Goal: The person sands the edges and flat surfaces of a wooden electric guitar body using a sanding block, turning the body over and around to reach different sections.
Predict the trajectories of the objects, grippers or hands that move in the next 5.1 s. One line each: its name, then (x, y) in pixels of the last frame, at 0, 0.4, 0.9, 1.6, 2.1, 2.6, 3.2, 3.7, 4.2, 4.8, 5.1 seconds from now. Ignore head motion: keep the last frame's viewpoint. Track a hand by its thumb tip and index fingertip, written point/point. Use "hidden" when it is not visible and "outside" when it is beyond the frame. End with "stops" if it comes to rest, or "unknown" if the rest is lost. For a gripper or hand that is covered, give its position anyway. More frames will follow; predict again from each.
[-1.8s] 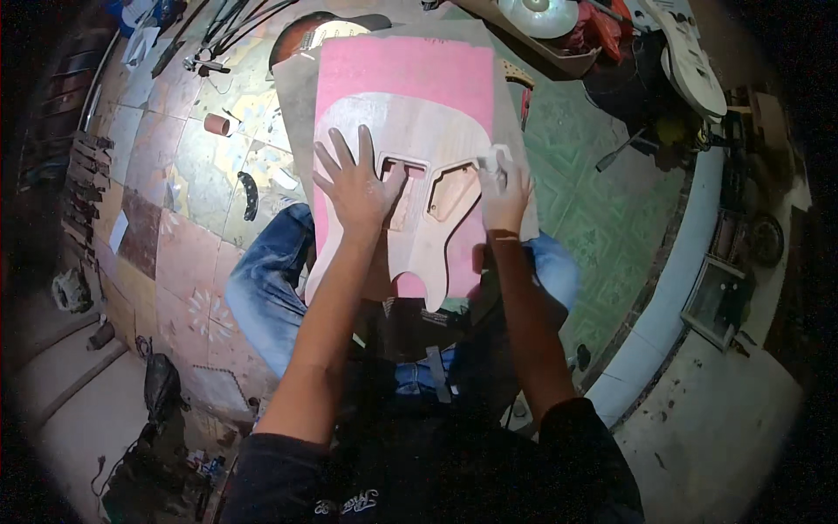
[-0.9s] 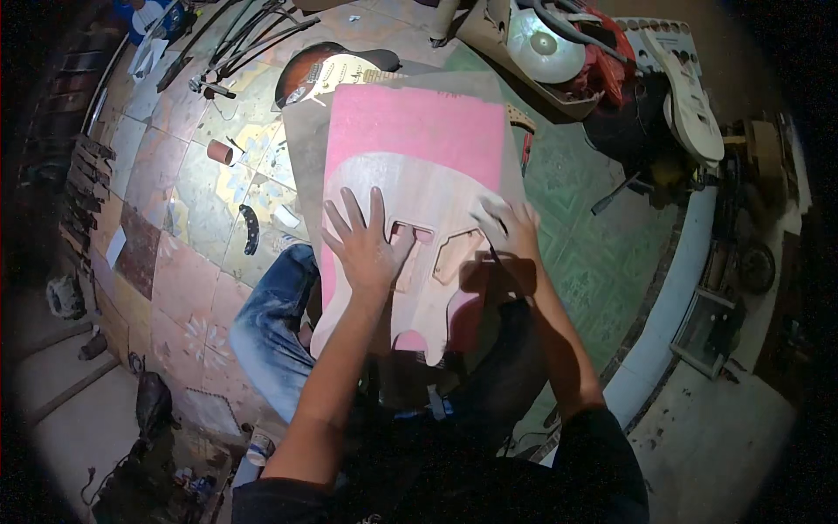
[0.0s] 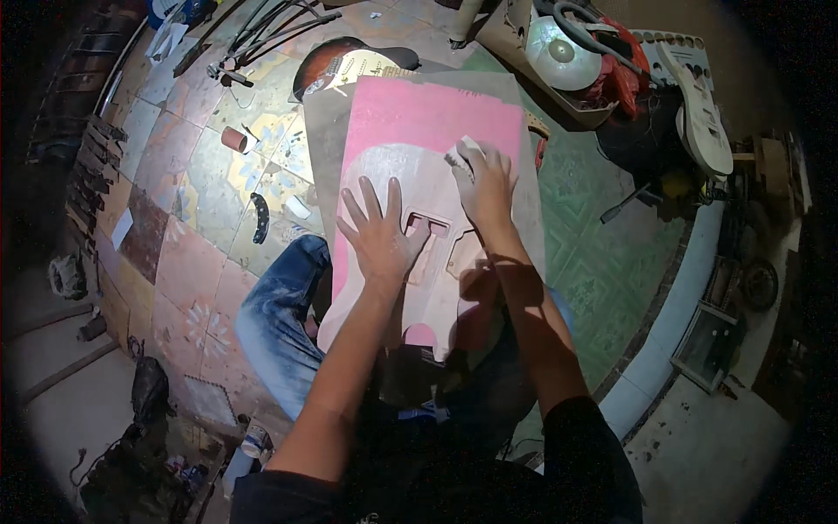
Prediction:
sanding block with sandpaper: (465, 155) (468, 157) (470, 214) (514, 258) (498, 269) (464, 275) (490, 199) (472, 267) (492, 219) (497, 291) (483, 309)
pink foam mat: (427, 206) (427, 206) (427, 206) (427, 218) (438, 226) (432, 221) stops
right hand: (453, 187)/(453, 166) (451, 180)/(456, 161) (460, 206)/(467, 187) (503, 254)/(518, 246) (492, 271)/(500, 258) (464, 279)/(471, 266) (480, 210)/(486, 192) (479, 274)/(484, 261) (471, 240)/(479, 217) (492, 285)/(494, 276) (490, 300)/(495, 288)

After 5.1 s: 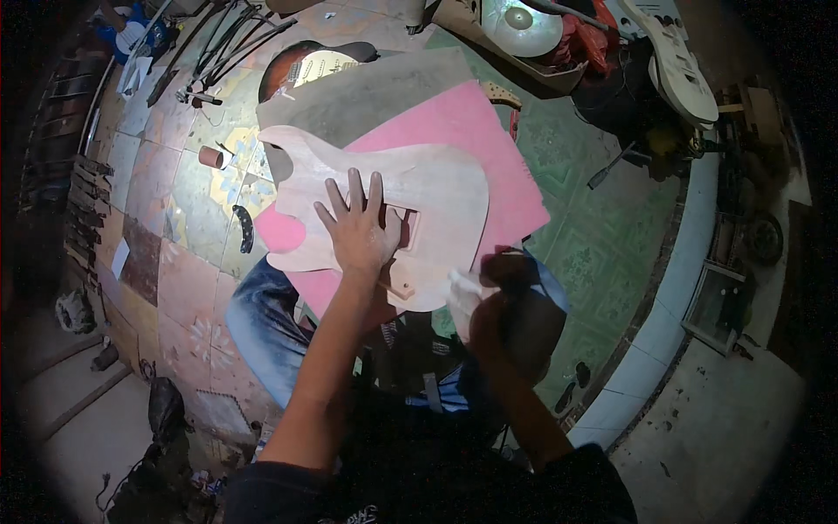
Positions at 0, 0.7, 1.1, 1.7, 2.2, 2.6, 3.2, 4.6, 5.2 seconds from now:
sanding block with sandpaper: (463, 288) (479, 230) (461, 239) (466, 207) (441, 142) (459, 149) (478, 248) (538, 236) (520, 238)
left hand: (390, 213)/(375, 175) (383, 216)/(371, 178) (384, 215)/(371, 178) (390, 215)/(376, 177) (391, 213)/(378, 176) (395, 210)/(380, 173) (391, 216)/(377, 178) (455, 274)/(434, 211) (471, 183)/(448, 138)
right hand: (470, 279)/(473, 266) (466, 232)/(480, 216) (460, 246)/(466, 236) (459, 207)/(465, 201) (435, 164)/(441, 141) (448, 159)/(457, 143) (467, 259)/(471, 247) (529, 237)/(546, 224) (516, 238)/(528, 226)

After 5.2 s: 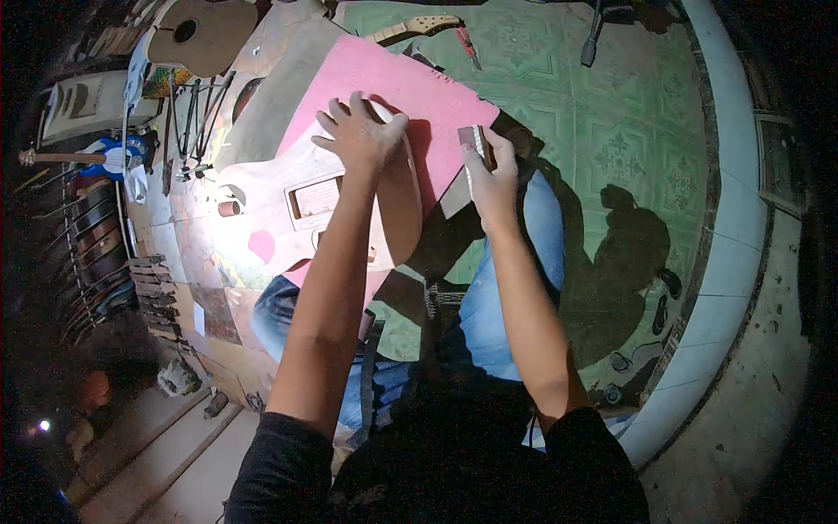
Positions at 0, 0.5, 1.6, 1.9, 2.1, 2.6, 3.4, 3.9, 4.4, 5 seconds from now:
unfinished wooden guitar body: (322, 194) (317, 179) (330, 175) (337, 168) (330, 173) (332, 173) (315, 184) stops
sanding block with sandpaper: (475, 148) (457, 150) (377, 133) (419, 209) (342, 113) (353, 153) (381, 261) (388, 305) (391, 299) (427, 207)
pink foam mat: (364, 168) (345, 183) (355, 189) stops
left hand: (399, 121)/(356, 95) (416, 256)/(430, 215) (317, 179)/(297, 190) (323, 174)/(302, 186) (317, 178)/(297, 190) (321, 177)/(299, 187) (352, 262)/(339, 235) (357, 306)/(343, 280) (361, 297)/(349, 274) (376, 239)/(320, 189)
right hand: (466, 150)/(481, 132) (449, 154)/(458, 133) (362, 137)/(370, 115) (408, 180)/(412, 171) (348, 136)/(339, 118) (360, 159)/(339, 133) (384, 230)/(363, 229) (386, 273)/(369, 278) (388, 280)/(371, 272) (412, 214)/(416, 191)

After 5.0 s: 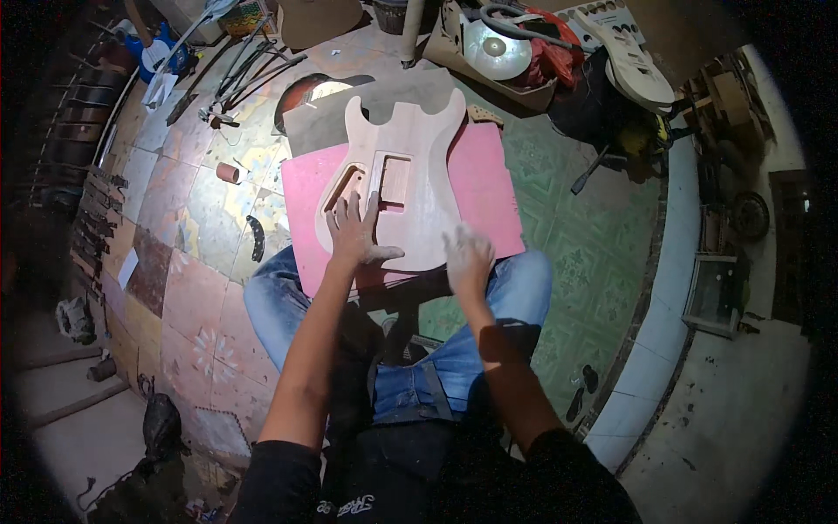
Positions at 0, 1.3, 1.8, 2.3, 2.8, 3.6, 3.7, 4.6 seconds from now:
unfinished wooden guitar body: (393, 183) (381, 173) (377, 169) (373, 172) (374, 175) (391, 183) (392, 187) (398, 182)
sanding block with sandpaper: (460, 245) (453, 250) (432, 238) (443, 191) (421, 235) (462, 217) (459, 226) (449, 244)
pink foam mat: (402, 207) (398, 192) (394, 192) (394, 192) (394, 192) (397, 206) (398, 208) (394, 200)
left hand: (402, 256)/(374, 193) (409, 246)/(366, 198) (413, 244)/(369, 202) (414, 269)/(372, 206) (408, 268)/(372, 209) (391, 268)/(372, 212) (387, 267)/(372, 213) (395, 204)/(368, 175)
right hand: (445, 246)/(455, 230) (440, 243)/(459, 238) (428, 238)/(433, 219) (429, 212)/(425, 190) (413, 245)/(405, 223) (449, 219)/(460, 200) (448, 230)/(458, 210) (457, 236)/(462, 224)

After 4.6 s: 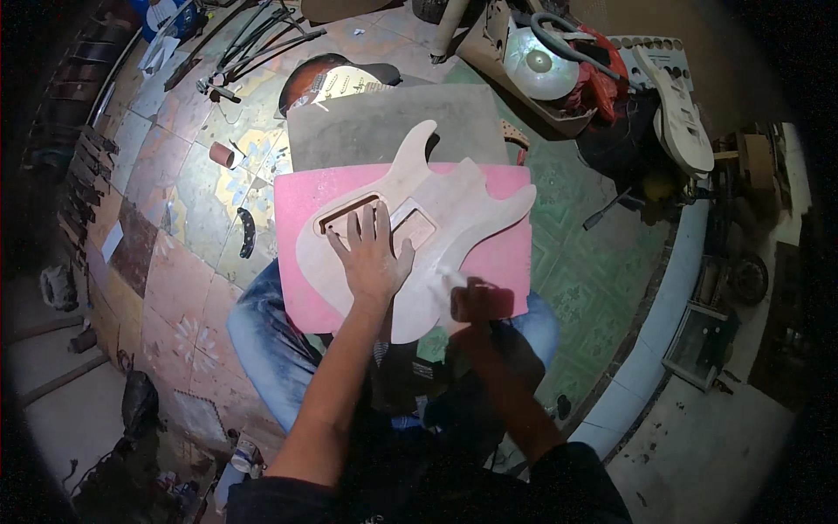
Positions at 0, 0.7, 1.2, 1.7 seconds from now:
sanding block with sandpaper: (452, 284) (462, 273) (470, 231) (443, 292)
right hand: (462, 277)/(469, 264) (461, 267)/(468, 250) (465, 256)/(466, 242) (439, 294)/(441, 276)

